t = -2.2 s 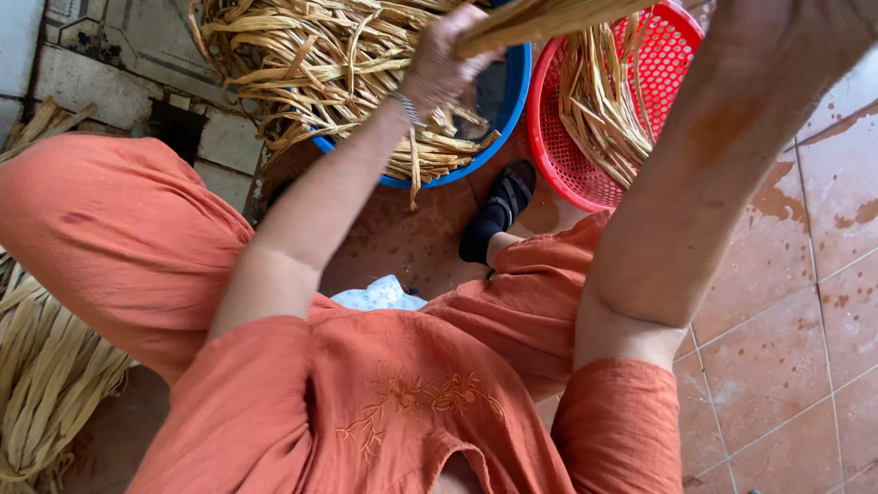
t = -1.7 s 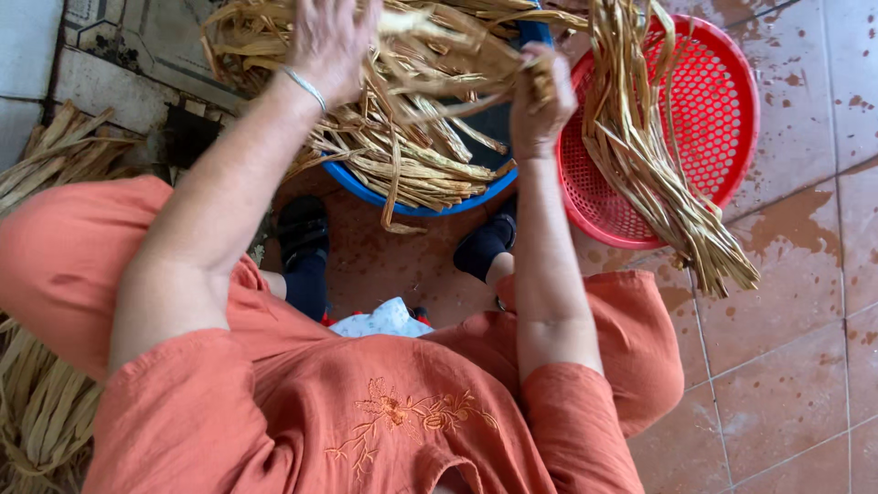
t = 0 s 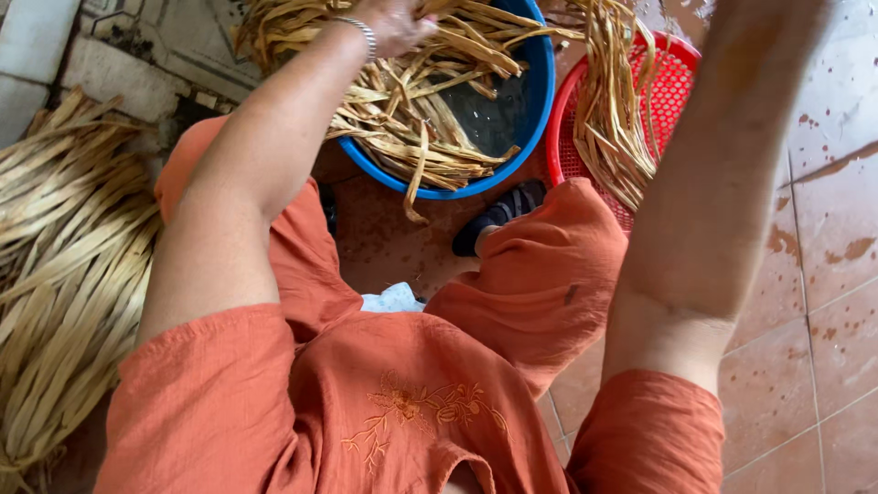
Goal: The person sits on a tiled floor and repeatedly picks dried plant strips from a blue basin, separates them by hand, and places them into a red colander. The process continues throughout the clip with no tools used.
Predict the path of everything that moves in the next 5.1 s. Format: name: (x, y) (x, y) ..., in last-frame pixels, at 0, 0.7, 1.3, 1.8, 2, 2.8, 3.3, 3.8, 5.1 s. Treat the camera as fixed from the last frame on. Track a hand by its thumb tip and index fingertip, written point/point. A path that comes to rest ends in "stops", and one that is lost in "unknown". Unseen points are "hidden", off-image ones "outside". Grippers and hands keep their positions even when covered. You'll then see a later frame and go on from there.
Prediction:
bundle of dried plant strips: (473, 27) (731, 219) (627, 208) (636, 156) stops
gathered bunch of dried plant strips: hidden hidden hidden (409, 128) (405, 136) (491, 157) (511, 104) (534, 90) (573, 128)

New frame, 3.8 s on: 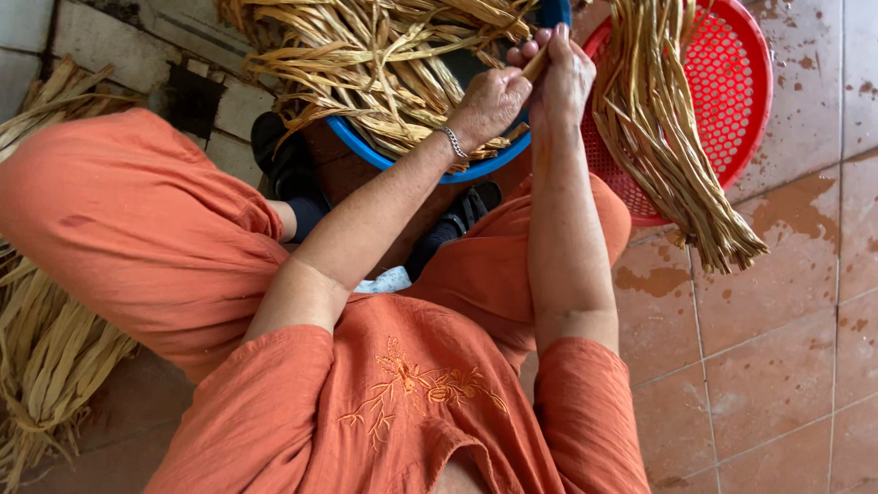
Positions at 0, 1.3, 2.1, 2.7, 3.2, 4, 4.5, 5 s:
gathered bunch of dried plant strips: (535, 66) (579, 110) (490, 81) (544, 96) (453, 73) (520, 89) (514, 127) (531, 147)
left hand: (526, 77)/(520, 103) (451, 136)/(443, 141) (418, 136)/(415, 127) (403, 71)/(399, 61) (433, 93)/(431, 73) (501, 93)/(489, 111) (486, 140)/(474, 146) (444, 178)/(432, 182)
right hand: (567, 28)/(549, 36) (778, 62)/(761, 48) (541, 50)/(538, 46) (576, 25)/(575, 23) (453, 58)/(459, 36) (568, 47)/(546, 44) (602, 47)/(588, 45) (672, 76)/(664, 69)

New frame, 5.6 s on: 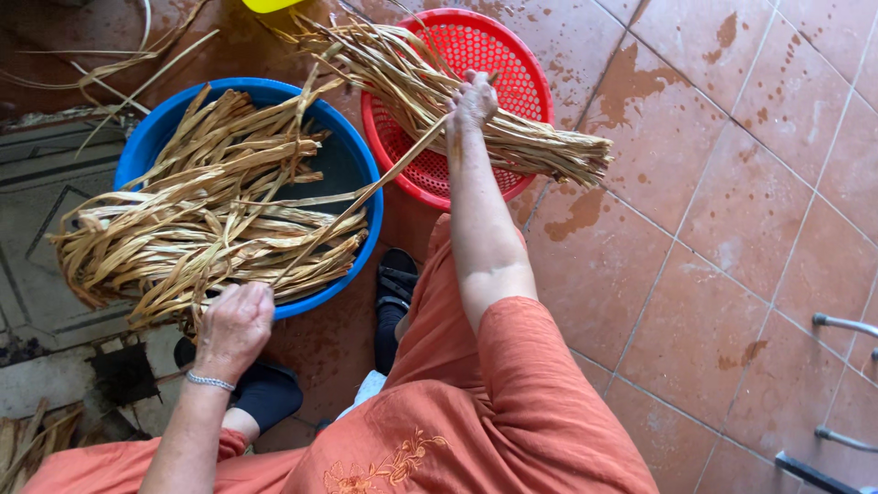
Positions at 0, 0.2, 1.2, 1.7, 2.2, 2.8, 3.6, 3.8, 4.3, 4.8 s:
gathered bunch of dried plant strips: (398, 167) (367, 152) (331, 162) (349, 124) (310, 113) (323, 87) (395, 102) (405, 105) (411, 109) (435, 88)
left hand: (267, 293)/(262, 299) (214, 251)/(213, 263) (283, 220)/(287, 219) (328, 232)/(325, 235) (293, 174)/(289, 176) (313, 107)/(326, 121) (359, 194)/(359, 204) (345, 215)/(343, 224) (283, 243)/(282, 251) (177, 236)/(182, 206)
right hand: (485, 52)/(469, 56) (411, 52)/(403, 53) (326, 98)/(316, 105) (374, 56)/(379, 65) (281, 117)/(283, 118) (298, 85)/(290, 100) (443, 6)/(433, 9) (467, 7)/(456, 8) (513, 10)/(503, 11) outside

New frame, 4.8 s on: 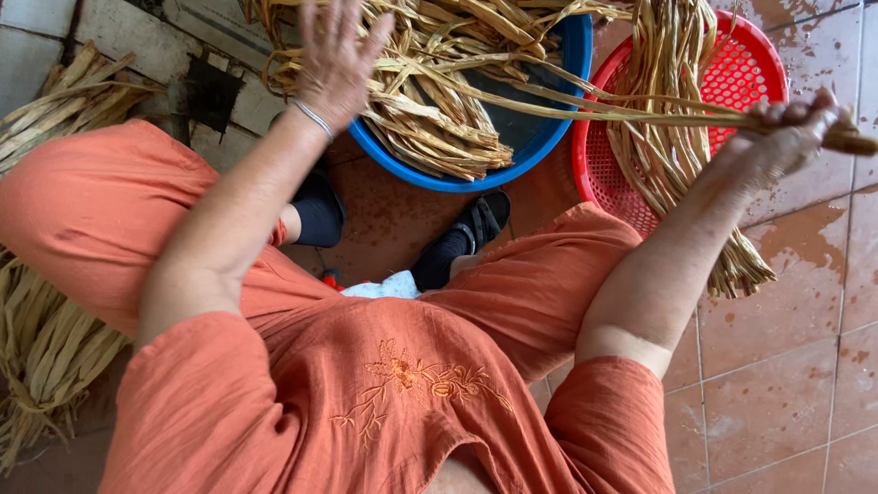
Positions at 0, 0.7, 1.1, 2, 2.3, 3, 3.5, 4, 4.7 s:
gathered bunch of dried plant strips: (658, 113) (617, 61) (586, 52) (653, 74) (634, 93) (634, 121) (540, 56) (532, 33) (548, 26)
left hand: (352, 49)/(381, 27) (450, 96)/(456, 92) (529, 80)/(541, 78) (628, 102)/(613, 114) (591, 125)/(582, 132) (519, 99)/(518, 118) (456, 63)/(472, 21) (450, 26)/(439, 42) (485, 29)/(477, 29)
right hand: (847, 104)/(829, 92) (591, 39)/(594, 35) (564, 40)/(554, 38) (686, 31)/(678, 35) (682, 31)/(671, 34) (698, 11)/(682, 22) (510, 66)/(511, 50) (510, 33)/(502, 35) (518, 22)/(520, 25)

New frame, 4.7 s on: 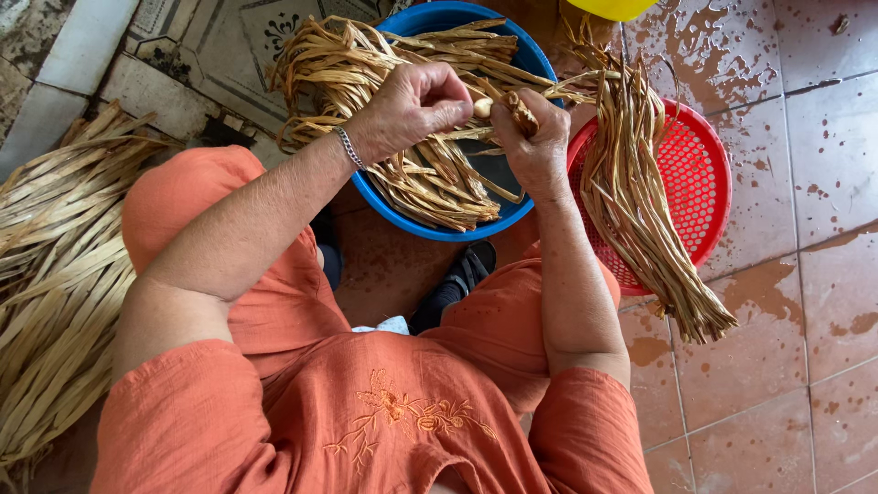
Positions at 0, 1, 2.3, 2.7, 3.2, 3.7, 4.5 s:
gathered bunch of dried plant strips: (519, 110) (578, 101) (545, 129) (553, 164) (552, 173) (564, 182) (598, 169)
left hand: (469, 110)/(463, 110) (450, 80)/(465, 77) (526, 125)/(520, 145) (526, 190)/(523, 205) (520, 208)/(511, 230) (483, 236)/(475, 254) (392, 155)/(407, 152)
right hand: (495, 106)/(497, 108) (548, 75)/(546, 92) (539, 105)/(523, 104) (621, 103)/(613, 100) (632, 111)/(626, 107) (666, 125)/(660, 130) (738, 158)/(738, 141)

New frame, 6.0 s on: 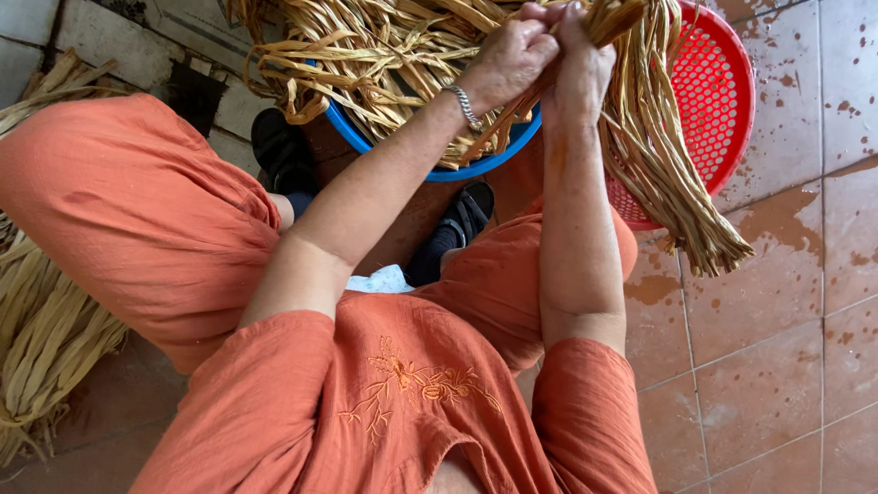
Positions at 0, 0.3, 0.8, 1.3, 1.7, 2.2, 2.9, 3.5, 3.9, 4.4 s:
gathered bunch of dried plant strips: (583, 34) (615, 59) (611, 95) (630, 100) (633, 97) (584, 70) (568, 29) (582, 26) (601, 50) (609, 90)
left hand: (554, 36)/(545, 60) (594, 79)/(580, 96) (540, 134)/(530, 143) (465, 137)/(452, 151) (391, 75)/(386, 84) (430, 129)/(429, 134) (453, 68)/(455, 62) (558, 14)/(554, 19) (566, 71)/(555, 101) (478, 140)/(464, 153)
right hand: (573, 6)/(560, 7) (659, 13)/(656, 11) (733, 35)/(721, 32) (761, 78)/(758, 70) (814, 105)/(806, 95) (645, 31)/(636, 29) (547, 11)/(541, 4) (571, 4)/outside (637, 3)/(621, 6) (747, 47)/(735, 41)

